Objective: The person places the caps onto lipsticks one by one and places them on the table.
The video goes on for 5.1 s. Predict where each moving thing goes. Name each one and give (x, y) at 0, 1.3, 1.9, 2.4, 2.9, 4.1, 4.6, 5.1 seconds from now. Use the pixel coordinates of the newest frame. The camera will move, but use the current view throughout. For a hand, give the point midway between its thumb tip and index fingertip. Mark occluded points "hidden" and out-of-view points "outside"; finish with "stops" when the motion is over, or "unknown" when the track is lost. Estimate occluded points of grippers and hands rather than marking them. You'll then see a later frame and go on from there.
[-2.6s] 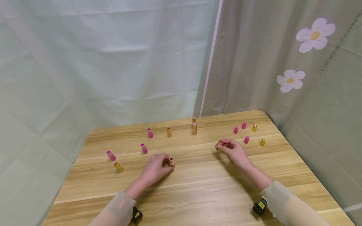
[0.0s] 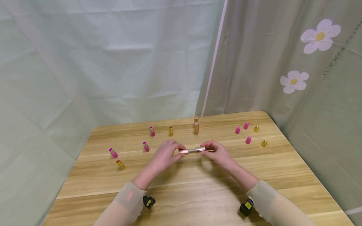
rose-gold lipstick base: (186, 151) (185, 153) (188, 153) (191, 154) (199, 143) (197, 137) stops
rose-gold lipstick cap: (200, 149) (194, 152) (194, 149) (197, 148) (202, 137) (198, 132) stops
left hand: (179, 154) (181, 155) (181, 156) (184, 157) (184, 162) (185, 171) (185, 170) (188, 167)
right hand: (195, 150) (190, 151) (190, 149) (188, 154) (195, 141) (193, 135) (199, 135) (220, 137)

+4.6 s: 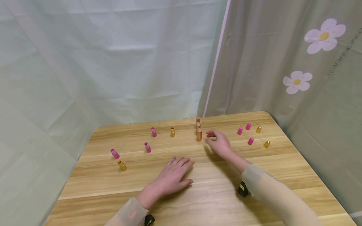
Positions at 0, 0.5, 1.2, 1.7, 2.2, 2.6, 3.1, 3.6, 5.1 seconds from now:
gold bullet-shaped lipstick cap: (266, 144) (266, 144) (266, 144) (267, 143) (267, 143) (267, 143) (268, 142) (268, 139) (220, 147)
left hand: (187, 171) (190, 169) (212, 167) (224, 169) (230, 171) (230, 172) unknown
right hand: (200, 136) (222, 138) (265, 141) (264, 143) (262, 143) (262, 143) (262, 142) (262, 138) (213, 146)

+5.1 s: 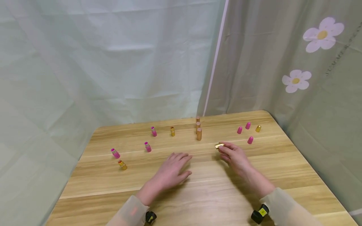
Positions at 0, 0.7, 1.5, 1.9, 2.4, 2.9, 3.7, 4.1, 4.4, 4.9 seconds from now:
gold bullet-shaped lipstick cap: (219, 146) (218, 146) (218, 146) (218, 146) (217, 146) (217, 147) (219, 146) (218, 146) (215, 146) (206, 147)
gold lipstick base: (122, 165) (122, 165) (122, 165) (123, 165) (123, 165) (129, 164) (155, 155) (164, 153) (175, 151) (189, 150)
left hand: (185, 164) (152, 152) (115, 164) (117, 166) (117, 167) (123, 168) (147, 159) (156, 155) (167, 153) (181, 152)
right hand: (213, 145) (212, 145) (212, 145) (212, 146) (212, 146) (212, 146) (213, 146) (213, 146) (210, 145) (200, 147)

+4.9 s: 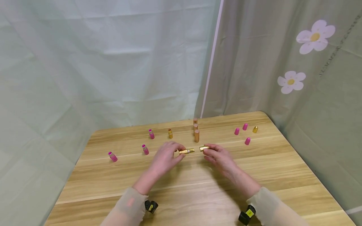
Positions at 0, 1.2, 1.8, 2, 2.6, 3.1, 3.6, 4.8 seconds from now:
gold bullet-shaped lipstick cap: (204, 148) (197, 152) (197, 152) (197, 152) (198, 149) (197, 148) (202, 145) (198, 142)
gold lipstick base: (187, 151) (188, 153) (189, 154) (190, 155) (192, 154) (192, 154) (200, 150) (198, 147)
left hand: (178, 154) (183, 156) (184, 156) (184, 156) (185, 157) (185, 157) (184, 162) (182, 174)
right hand: (198, 149) (192, 151) (191, 152) (191, 151) (190, 152) (188, 154) (195, 149) (193, 147)

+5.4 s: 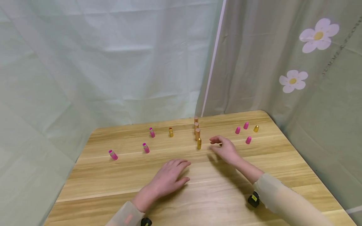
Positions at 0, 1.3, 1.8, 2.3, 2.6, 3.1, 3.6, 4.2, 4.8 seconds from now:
gold bullet-shaped lipstick cap: (256, 128) (256, 128) (257, 127) (258, 127) (260, 122) (249, 121) (229, 135) (223, 147) (225, 147)
left hand: (184, 171) (212, 175) (213, 177) (210, 177) (207, 175) (197, 171) (182, 168) (175, 159) (163, 136)
right hand: (205, 143) (255, 128) (252, 127) (253, 126) (256, 122) (245, 121) (224, 135) (217, 147) (219, 146)

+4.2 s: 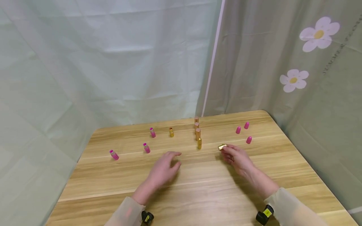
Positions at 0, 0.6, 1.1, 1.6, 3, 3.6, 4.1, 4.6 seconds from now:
gold lipstick base: (171, 132) (171, 132) (171, 132) (171, 131) (185, 165) (185, 164) (184, 159) (185, 157)
left hand: (175, 158) (164, 136) (162, 134) (165, 133) (180, 168) (180, 167) (178, 163) (178, 160)

